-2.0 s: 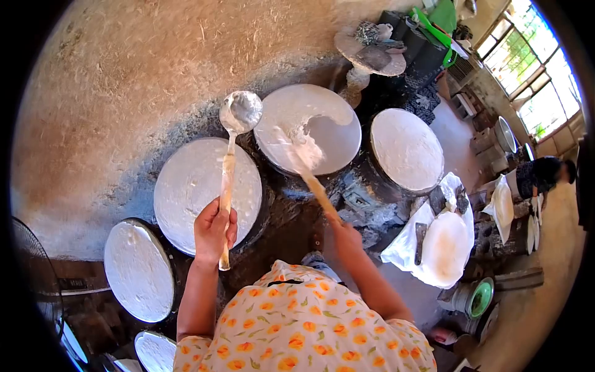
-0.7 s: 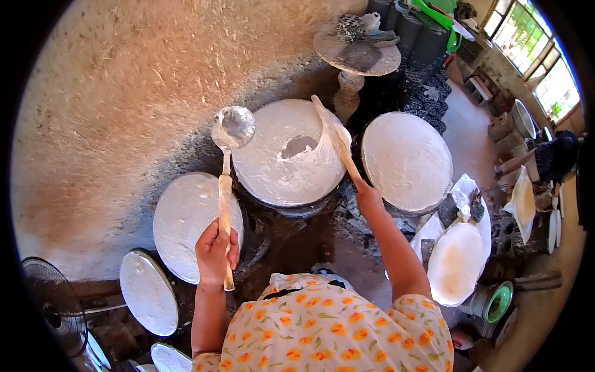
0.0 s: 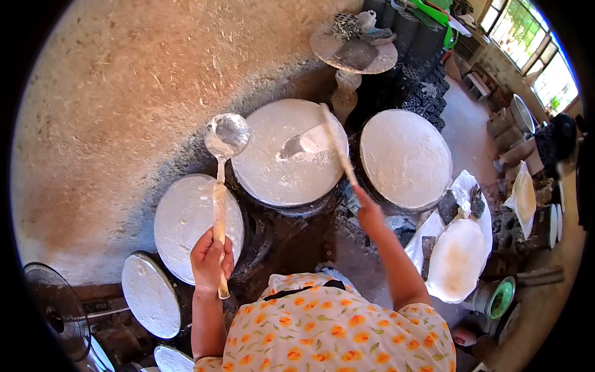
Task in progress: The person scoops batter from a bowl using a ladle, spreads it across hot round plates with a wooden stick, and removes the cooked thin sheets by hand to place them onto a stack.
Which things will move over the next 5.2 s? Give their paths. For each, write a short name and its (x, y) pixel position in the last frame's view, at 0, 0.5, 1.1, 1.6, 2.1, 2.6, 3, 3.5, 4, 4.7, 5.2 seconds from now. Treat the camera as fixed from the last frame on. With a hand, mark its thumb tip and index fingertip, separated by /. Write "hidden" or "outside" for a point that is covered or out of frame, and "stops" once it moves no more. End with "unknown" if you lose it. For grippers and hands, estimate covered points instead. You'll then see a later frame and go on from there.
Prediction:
metal ladle with wooden handle: (220, 193) (232, 193) (237, 186) (224, 220) (209, 237) (242, 236) (311, 230) (304, 239) (266, 237) (355, 197) (377, 196)
flat wooden spreading stick: (341, 153) (305, 185) (324, 195) (277, 179) (285, 206) (314, 226) (455, 169) (399, 149) (394, 130) (497, 289) (475, 290)
thin round cooked sheet: (405, 159) (405, 159) (405, 159) (405, 159) (405, 159) (405, 159) (405, 159) (409, 152) (406, 143) (463, 258) (449, 257)
left hand: (221, 240)/(228, 240) (230, 235)/(237, 239) (237, 212)/(242, 219) (217, 251)/(229, 247) (196, 275)/(212, 265) (226, 275)/(242, 265) (293, 274)/(312, 262) (291, 287)/(310, 271) (257, 276)/(269, 262) (329, 232)/(343, 224) (352, 229)/(364, 222)
right hand: (359, 211)/(353, 189) (336, 226)/(325, 206) (352, 226)/(337, 208) (331, 243)/(316, 219) (326, 252)/(315, 234) (344, 265)/(337, 246) (435, 224)/(434, 221) (421, 205)/(416, 197) (441, 184)/(435, 174) (484, 285)/(483, 281) (462, 293)/(462, 291)

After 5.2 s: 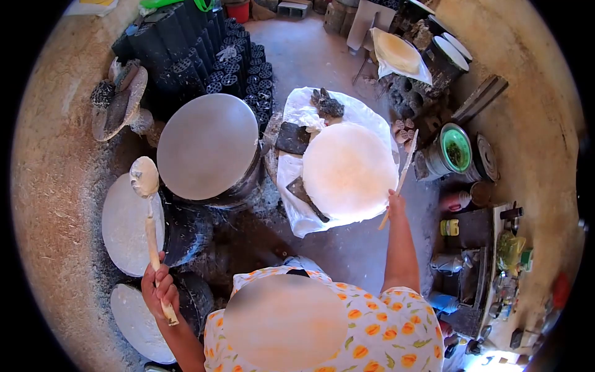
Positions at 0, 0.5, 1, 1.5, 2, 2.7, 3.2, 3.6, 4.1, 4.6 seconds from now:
metal ladle with wooden handle: (151, 229) (149, 238) (123, 331) hidden outside outside outside outside outside outside
flat wooden spreading stick: (402, 179) (414, 163) (244, 80) (137, 308) outside outside outside outside outside outside
left hand: (150, 269)/(160, 254) (150, 276)/(160, 261) (150, 365)/(145, 343) unknown
right hand: (388, 193)/(388, 190) (399, 180)/(396, 177) (290, 149)/(280, 141) (190, 292)/(181, 295) outside outside outside outside outside outside

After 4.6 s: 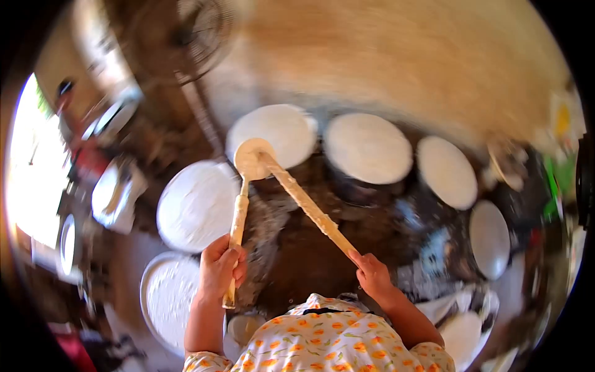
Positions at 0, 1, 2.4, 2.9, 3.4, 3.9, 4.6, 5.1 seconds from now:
metal ladle with wooden handle: (241, 209) (510, 240) (519, 201) (508, 201) (504, 193) (503, 190) (502, 182) (501, 188)
flat wooden spreading stick: (311, 209) (495, 271) (494, 268) (500, 265) (502, 259) (493, 236) (505, 249) (503, 237)
left hand: (239, 248)/(241, 254) (499, 244)/(498, 246) (509, 200)/(509, 203) (498, 201)/(499, 205) (493, 194)/(494, 197) (493, 192)/(492, 195) stops
right hand: (360, 269)/(352, 252) (464, 302)/(481, 292) (471, 289)/(482, 281) (477, 281)/(488, 274) (479, 273)/(489, 268) (480, 262)/(489, 251) (486, 268)/(493, 260) (489, 266)/(494, 256)

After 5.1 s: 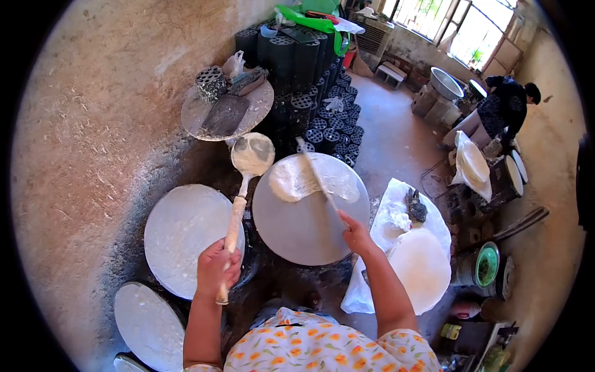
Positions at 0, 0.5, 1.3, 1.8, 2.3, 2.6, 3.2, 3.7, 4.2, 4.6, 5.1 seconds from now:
metal ladle with wooden handle: (238, 207) (222, 213) (235, 235) (246, 258) (234, 272) (221, 282) (208, 285) (233, 275) (252, 262) (252, 265) (263, 267)
flat wooden spreading stick: (323, 184) (302, 211) (311, 234) (331, 243) (333, 264) (315, 267) (332, 273) (325, 278) (339, 261) (356, 195) (347, 210)
left hand: (225, 251)/(235, 240) (221, 259)/(229, 246) (240, 281)/(244, 266) (256, 305)/(261, 293) (236, 321)/(245, 301) (221, 325)/(229, 309) (205, 324)/(214, 313) (227, 318)/(236, 306) (246, 310)/(254, 295) (254, 313)/(259, 297) (264, 314)/(268, 299)
right hand: (348, 237)/(339, 219) (354, 252)/(340, 239) (371, 254)/(353, 244) (382, 261)/(366, 252) (377, 297)/(369, 289) (349, 310)/(338, 299) (349, 325)/(341, 310) (351, 326)/(346, 313) (368, 303)/(363, 293) (373, 236)/(368, 223) (374, 257)/(367, 239)

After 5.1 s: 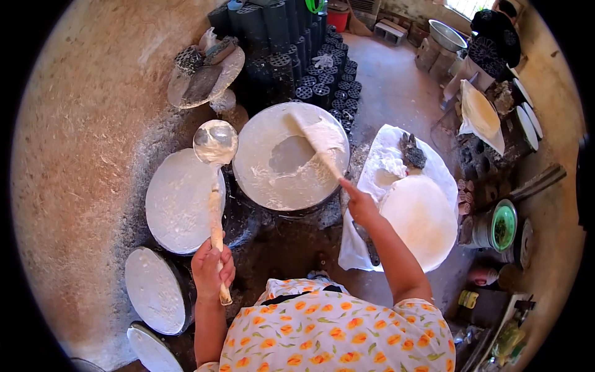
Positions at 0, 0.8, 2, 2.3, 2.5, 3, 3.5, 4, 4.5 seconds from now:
metal ladle with wooden handle: (215, 201) (212, 204) (236, 203) (224, 224) (208, 230) (188, 229) (118, 248) outside outside
flat wooden spreading stick: (321, 152) (302, 164) (310, 180) (269, 195) (257, 169) (272, 207) (285, 189) (167, 269) (173, 321)
left hand: (215, 247)/(223, 235) (212, 250)/(219, 237) (233, 230)/(235, 236) (215, 250)/(224, 249) (197, 264)/(209, 257) (173, 271)/(186, 262) (121, 289)/(127, 274) outside outside
right hand: (356, 202)/(345, 181) (335, 210)/(324, 189) (339, 246)/(328, 223) (310, 257)/(297, 231) (313, 240)/(299, 217) (330, 262)/(312, 246) (320, 253)/(309, 231) (215, 265)/(195, 264) (208, 312)/(189, 316)

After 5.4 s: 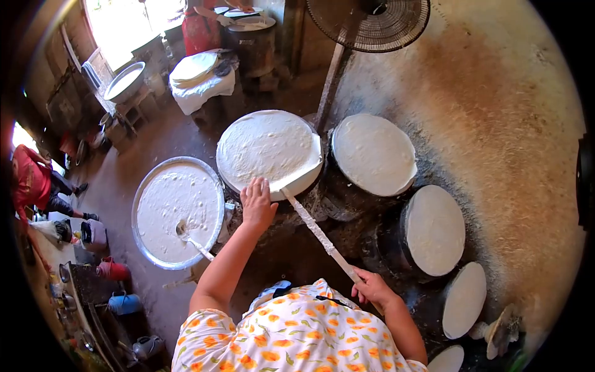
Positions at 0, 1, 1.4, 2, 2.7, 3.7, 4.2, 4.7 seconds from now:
metal ladle with wooden handle: (196, 245) (196, 245) (196, 245) (196, 245) (196, 245) (178, 256) (170, 257) (157, 252)
flat wooden spreading stick: (318, 232) (391, 289) outside outside (409, 366) (233, 229) (218, 230) (215, 225)
thin round cooked sheet: (269, 153) (355, 236) outside outside outside hidden hidden hidden
left hand: (272, 202)/(263, 183) (358, 230)/(355, 232) outside outside (313, 326)/(314, 319) (184, 268)/(183, 266) (183, 279)/(170, 271) (162, 270)/(166, 265)
right hand: (357, 286)/(349, 268) (364, 340)/(378, 326) outside outside outside (283, 251)/(263, 243) (273, 240)/(254, 239) (266, 242)/(248, 235)

